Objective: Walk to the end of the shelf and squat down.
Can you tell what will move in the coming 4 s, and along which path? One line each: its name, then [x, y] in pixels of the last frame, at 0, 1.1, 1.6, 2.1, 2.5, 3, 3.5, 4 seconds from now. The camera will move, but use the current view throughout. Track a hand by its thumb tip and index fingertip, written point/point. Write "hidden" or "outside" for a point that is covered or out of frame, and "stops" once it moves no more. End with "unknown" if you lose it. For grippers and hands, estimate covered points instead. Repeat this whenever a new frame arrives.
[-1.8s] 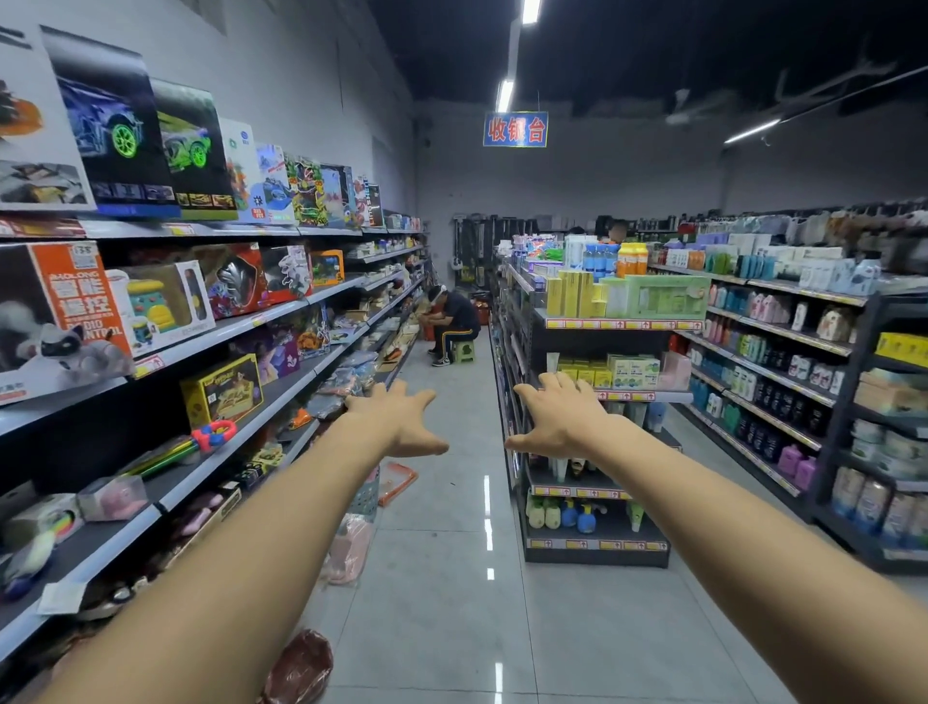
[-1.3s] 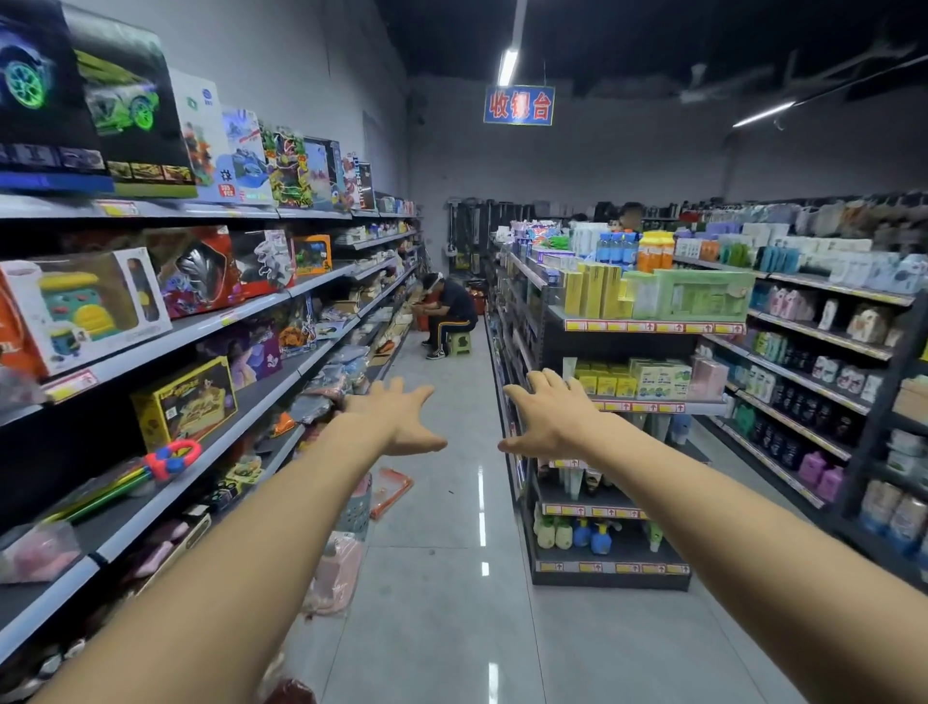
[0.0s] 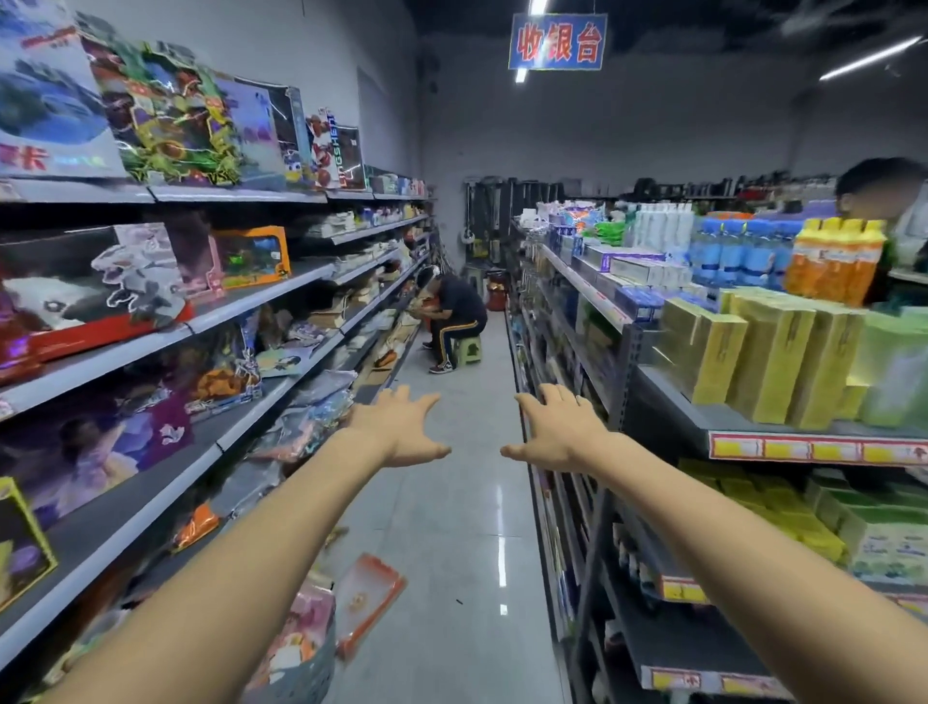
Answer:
left hand: [448, 447]/[435, 392] [450, 339]/[447, 321] [454, 340]/[451, 330] [468, 323]/[465, 314] [464, 303]/[460, 298] [467, 284]/[465, 278] [482, 271]/[482, 268] [479, 262]/[479, 258]
right hand: [500, 447]/[523, 394] [482, 339]/[494, 329] [476, 340]/[485, 333] [487, 323]/[495, 320] [479, 302]/[484, 299] [479, 284]/[485, 281] [492, 272]/[498, 269] [487, 263]/[491, 260]

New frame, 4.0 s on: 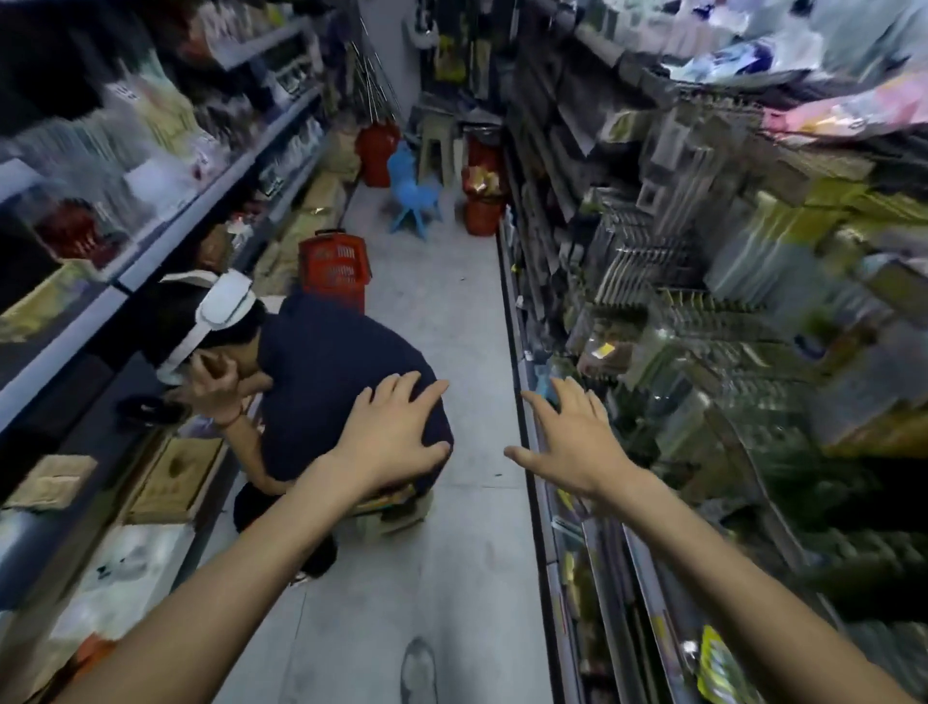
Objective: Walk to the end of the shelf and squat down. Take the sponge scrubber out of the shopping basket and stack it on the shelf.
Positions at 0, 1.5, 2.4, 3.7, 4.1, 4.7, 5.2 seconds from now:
left hand: [448, 440]/[444, 373] [441, 119]/[433, 113] [432, 84]/[427, 83] [438, 63]/[439, 64] [461, 72]/[467, 74] [479, 98]/[492, 100] [478, 147]/[487, 151]
right hand: [505, 444]/[527, 386] [465, 126]/[471, 117] [453, 91]/[456, 83] [453, 74]/[459, 74] [475, 84]/[485, 85] [481, 104]/[493, 112] [477, 153]/[486, 157]

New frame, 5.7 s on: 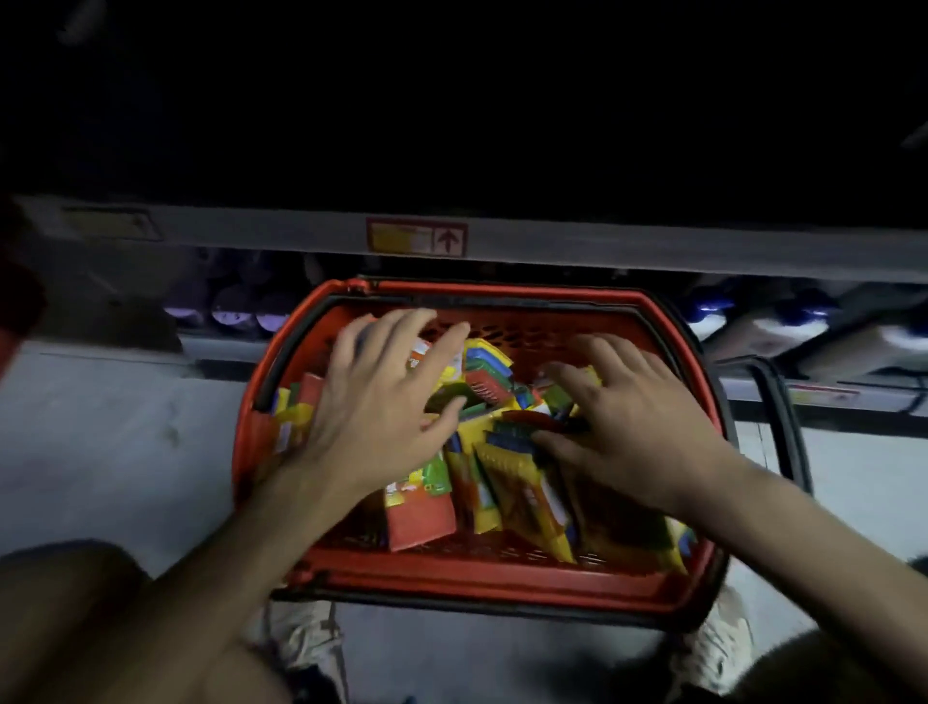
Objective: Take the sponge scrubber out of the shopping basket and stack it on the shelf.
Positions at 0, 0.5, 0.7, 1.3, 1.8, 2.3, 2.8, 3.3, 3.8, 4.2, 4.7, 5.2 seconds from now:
multicolour sponge scrubber pack: [435, 363] [435, 363] [435, 363] [419, 373] [384, 340] [334, 319] [328, 311] [368, 344] [210, 283] [47, 212] [11, 135] [19, 147]
multicolour sponge scrubber pack: [624, 508] [624, 508] [611, 481] [603, 413] [515, 394] [478, 426] [455, 376] stops
left hand: [456, 392]/[453, 326] [394, 489]/[385, 389] [382, 459]/[374, 364] [425, 380]/[388, 294] [369, 349]/[327, 314] [288, 309]/[305, 333] [323, 373]/[255, 287] [282, 416]/[244, 320] [116, 334]/[131, 321] outside outside [3, 216]/outside
right hand: [532, 428]/[547, 369] [546, 524]/[564, 436] [562, 512]/[574, 415] [558, 394]/[607, 334] [479, 398]/[541, 370] [432, 407]/[469, 394] [412, 308]/[399, 315] [380, 351]/[414, 309] [207, 306]/[260, 297] [84, 323]/[27, 258] [9, 215]/[6, 155] outside/[17, 154]

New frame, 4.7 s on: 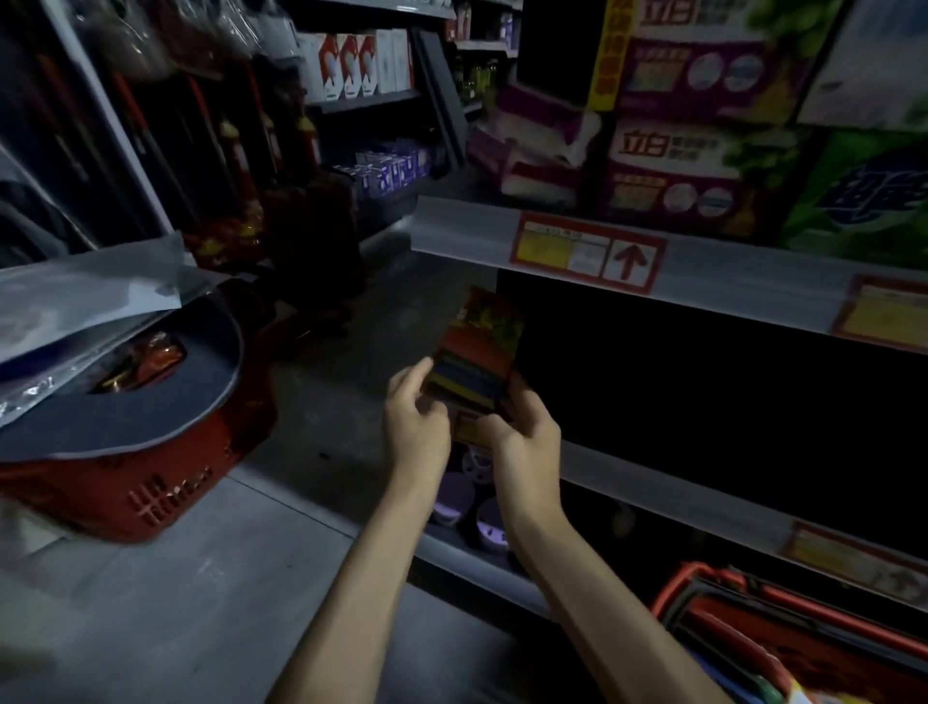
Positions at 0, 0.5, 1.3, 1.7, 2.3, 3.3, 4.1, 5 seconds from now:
left hand: [429, 402]/[430, 355] [426, 406]/[413, 368] [488, 487]/[486, 443] [770, 702]/[733, 606] outside outside outside outside/[925, 643]
right hand: [481, 424]/[492, 374] [461, 419]/[490, 372] [526, 481]/[541, 427] outside/[868, 595] outside outside outside outside

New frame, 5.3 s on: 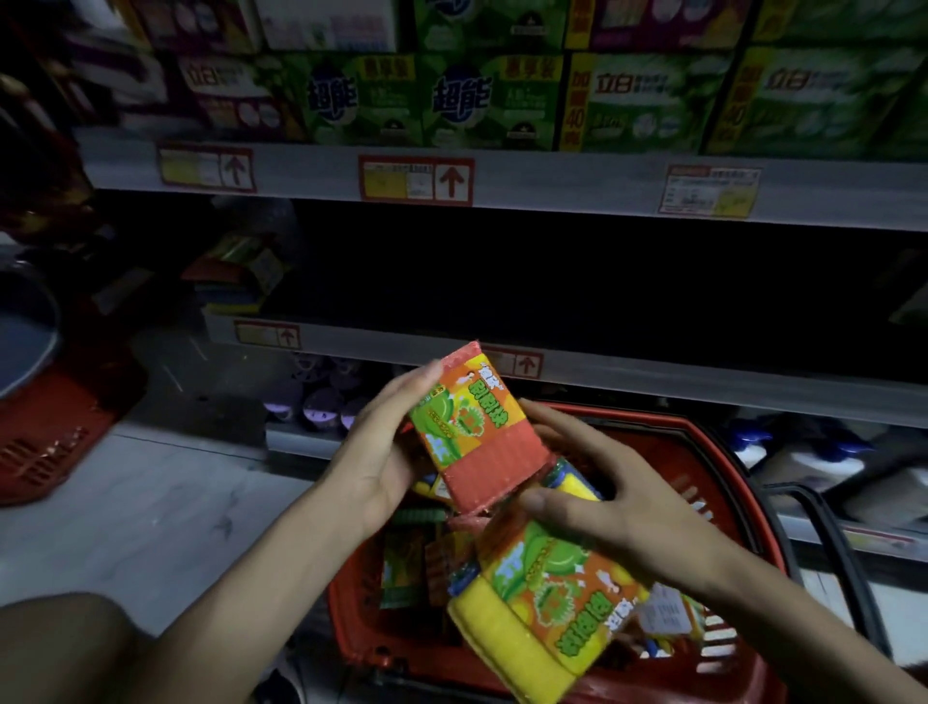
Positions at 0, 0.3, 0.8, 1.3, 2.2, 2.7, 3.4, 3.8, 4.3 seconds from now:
multicolour sponge scrubber pack: [477, 428] [495, 401] [428, 357] [317, 318] [285, 273] [276, 275] [285, 277] stops
multicolour sponge scrubber pack: [547, 588] [540, 569] [454, 553] [284, 461] [235, 362] [218, 359] [214, 364] [215, 367] [238, 384]
left hand: [449, 372]/[451, 379] [483, 420]/[449, 357] [394, 358]/[388, 368] [297, 355]/[289, 352] [253, 306]/[247, 285] [240, 307]/[232, 289] [218, 326]/[198, 306] [222, 326]/[202, 304] [249, 345]/[262, 349]
right hand: [528, 507]/[521, 399] [540, 479]/[537, 399] [479, 467]/[478, 397] [315, 406]/[344, 335] [275, 325]/[290, 311] [238, 318]/[296, 294] [247, 322]/[299, 299] [236, 328]/[294, 297] [297, 338]/[323, 314]

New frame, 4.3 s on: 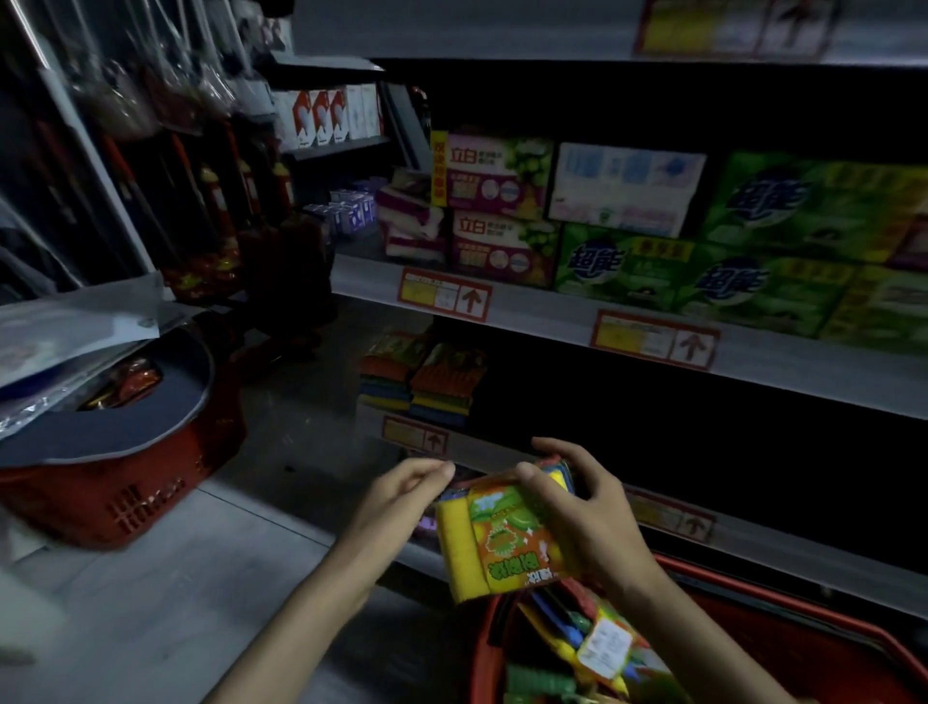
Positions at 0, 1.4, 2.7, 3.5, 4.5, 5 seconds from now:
multicolour sponge scrubber pack: [506, 533] [744, 608] [593, 476] [532, 404] [507, 396] [504, 395]
left hand: [450, 464]/[455, 467] [711, 555]/[669, 544] [592, 452]/[571, 449] [521, 436]/[507, 436] [476, 422]/[455, 399] [470, 426]/[452, 402]
right hand: [521, 474]/[530, 446] [803, 648]/[772, 561] [622, 529]/[621, 517] [544, 449]/[560, 444] [517, 431]/[530, 404] [518, 442]/[528, 418]

